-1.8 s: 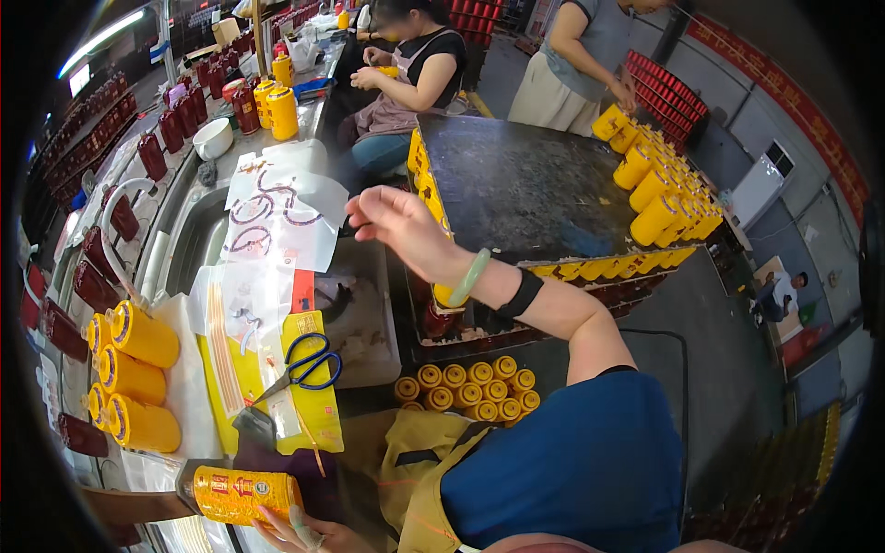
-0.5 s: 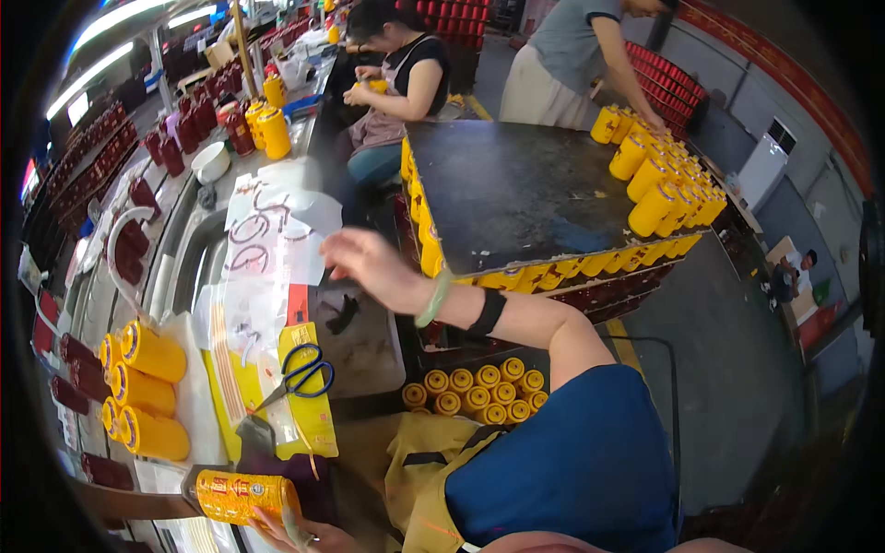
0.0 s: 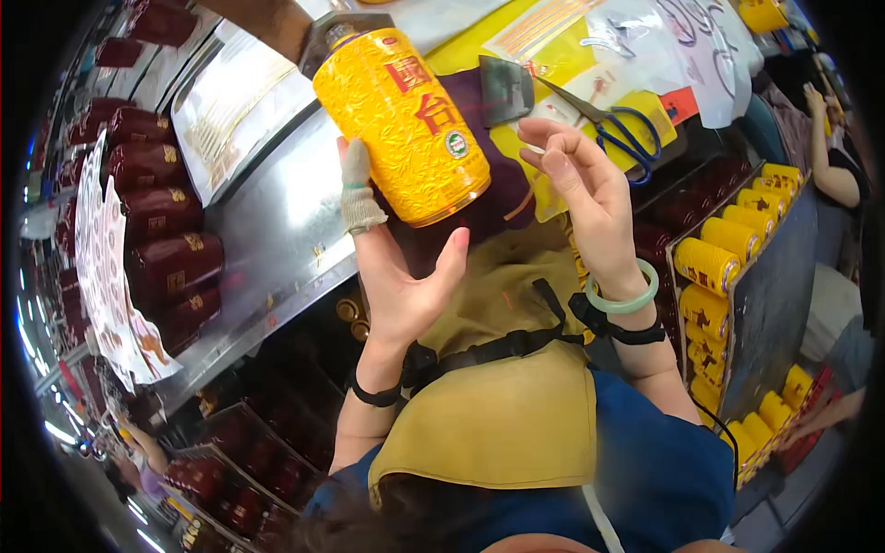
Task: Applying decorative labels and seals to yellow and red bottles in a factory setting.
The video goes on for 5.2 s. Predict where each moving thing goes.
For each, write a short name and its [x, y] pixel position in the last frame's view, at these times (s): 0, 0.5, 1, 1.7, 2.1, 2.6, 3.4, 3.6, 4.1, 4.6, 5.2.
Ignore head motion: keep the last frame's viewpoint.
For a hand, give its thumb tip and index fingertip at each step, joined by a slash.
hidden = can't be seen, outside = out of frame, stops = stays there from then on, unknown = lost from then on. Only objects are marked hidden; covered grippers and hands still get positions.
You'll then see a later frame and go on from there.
left hand: [462, 229]/[353, 144] [457, 220]/[358, 148] [457, 230]/[372, 152] [445, 232]/[364, 150] [452, 230]/[364, 154] [458, 223]/[363, 151] [445, 233]/[363, 163] [441, 231]/[360, 160] [457, 235]/[364, 165] [458, 235]/[366, 166] [460, 234]/[372, 171]
right hand: [548, 154]/[539, 159] [502, 176]/[500, 184] [484, 205]/[491, 201] [468, 220]/[483, 195] [461, 217]/[475, 164] [464, 217]/[476, 161] [470, 224]/[477, 163] stops

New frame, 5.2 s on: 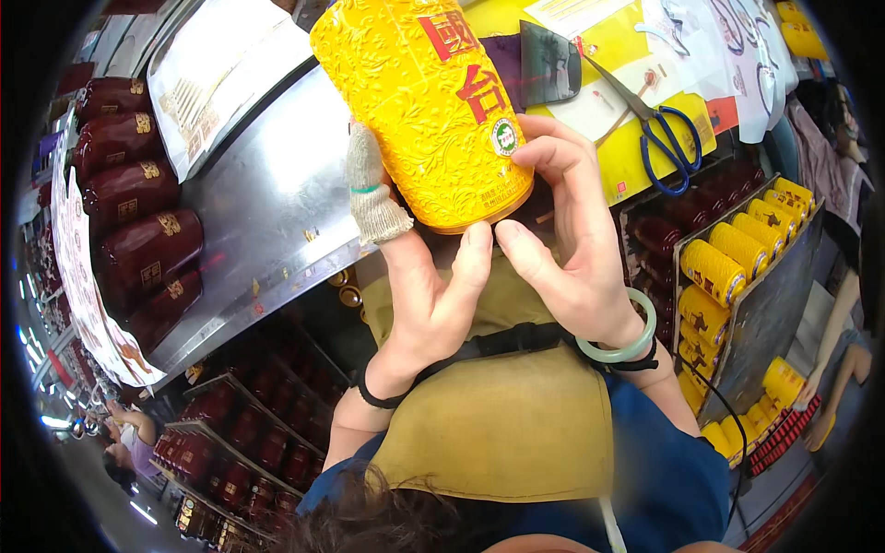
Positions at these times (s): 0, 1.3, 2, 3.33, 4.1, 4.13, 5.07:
left hand: [482, 233]/[375, 146] [482, 232]/[373, 146] [479, 225]/[367, 138] [476, 228]/[365, 141] [464, 231]/[366, 142] stops

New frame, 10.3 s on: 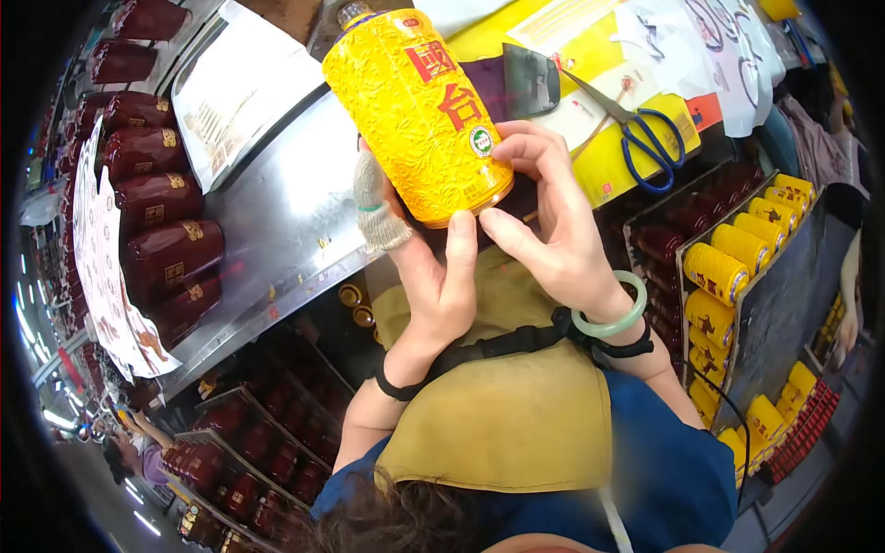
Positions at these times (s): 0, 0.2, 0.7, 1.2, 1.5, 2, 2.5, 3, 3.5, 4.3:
yellow embossed bottle with red characters: [418, 118] [417, 118] [418, 118] [421, 122] [417, 116] [444, 130] [425, 122] [411, 116] stops
right hand: [486, 217]/[495, 152] [486, 218]/[494, 153] [487, 217]/[496, 152] [487, 219]/[497, 157] [487, 211]/[496, 154] [746, 423]/[751, 412] [676, 534]/[676, 534] [828, 384]/[837, 353] [459, 146]/[445, 119] [460, 150]/[472, 115]

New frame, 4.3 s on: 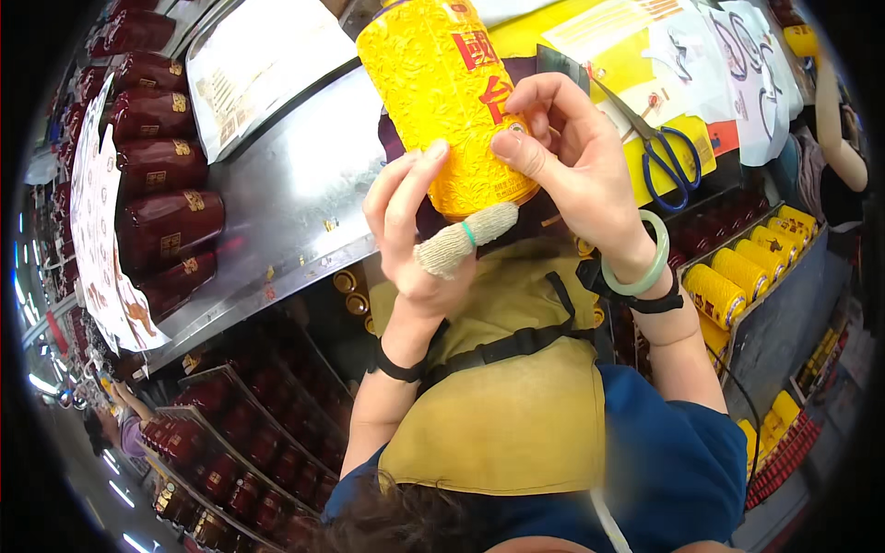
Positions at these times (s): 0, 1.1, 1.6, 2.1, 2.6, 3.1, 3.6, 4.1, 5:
left hand: [483, 197]/[478, 200] [496, 224]/[419, 152] stops
right hand: [491, 146]/[506, 112] [515, 216]/[523, 153] [515, 217]/[521, 156] [508, 222]/[518, 158] [519, 217]/[524, 149] [508, 217]/[522, 146] stops

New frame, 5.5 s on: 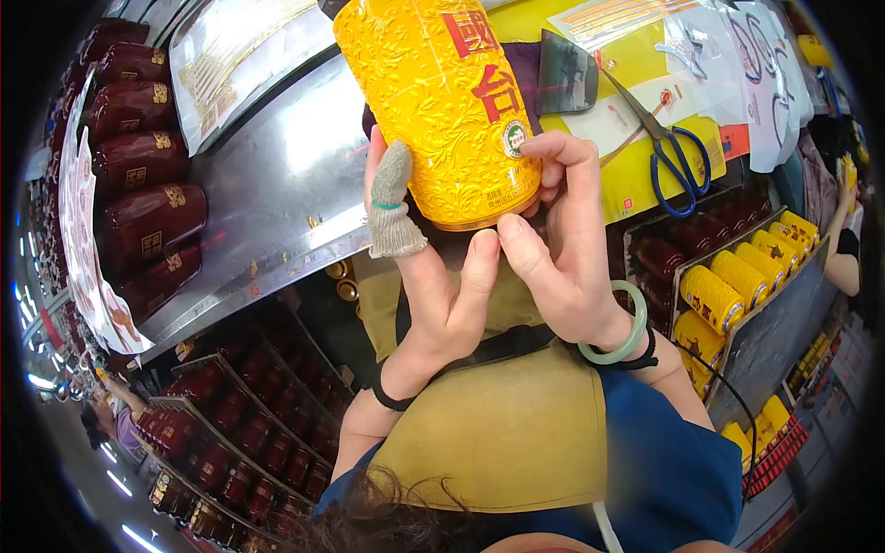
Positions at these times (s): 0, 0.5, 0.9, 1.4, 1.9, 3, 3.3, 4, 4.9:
yellow embossed bottle with red characters: [438, 109] [439, 107] [438, 103] [438, 88] [433, 95] [436, 98] [428, 102] [423, 95] [438, 104]
left hand: [483, 231]/[396, 155] [468, 239]/[392, 152] [481, 228]/[392, 153] [488, 215]/[391, 138] [458, 207]/[382, 138] [437, 214]/[365, 159] [442, 227]/[354, 162] [462, 236]/[358, 159] [487, 223]/[391, 141]
right hand: [502, 230]/[522, 148] [502, 228]/[520, 148] [499, 234]/[522, 156] [510, 217]/[525, 142] [726, 233]/[776, 178] [529, 134]/[516, 123] [498, 146]/[492, 128] [481, 173]/[489, 152] [507, 215]/[525, 182]

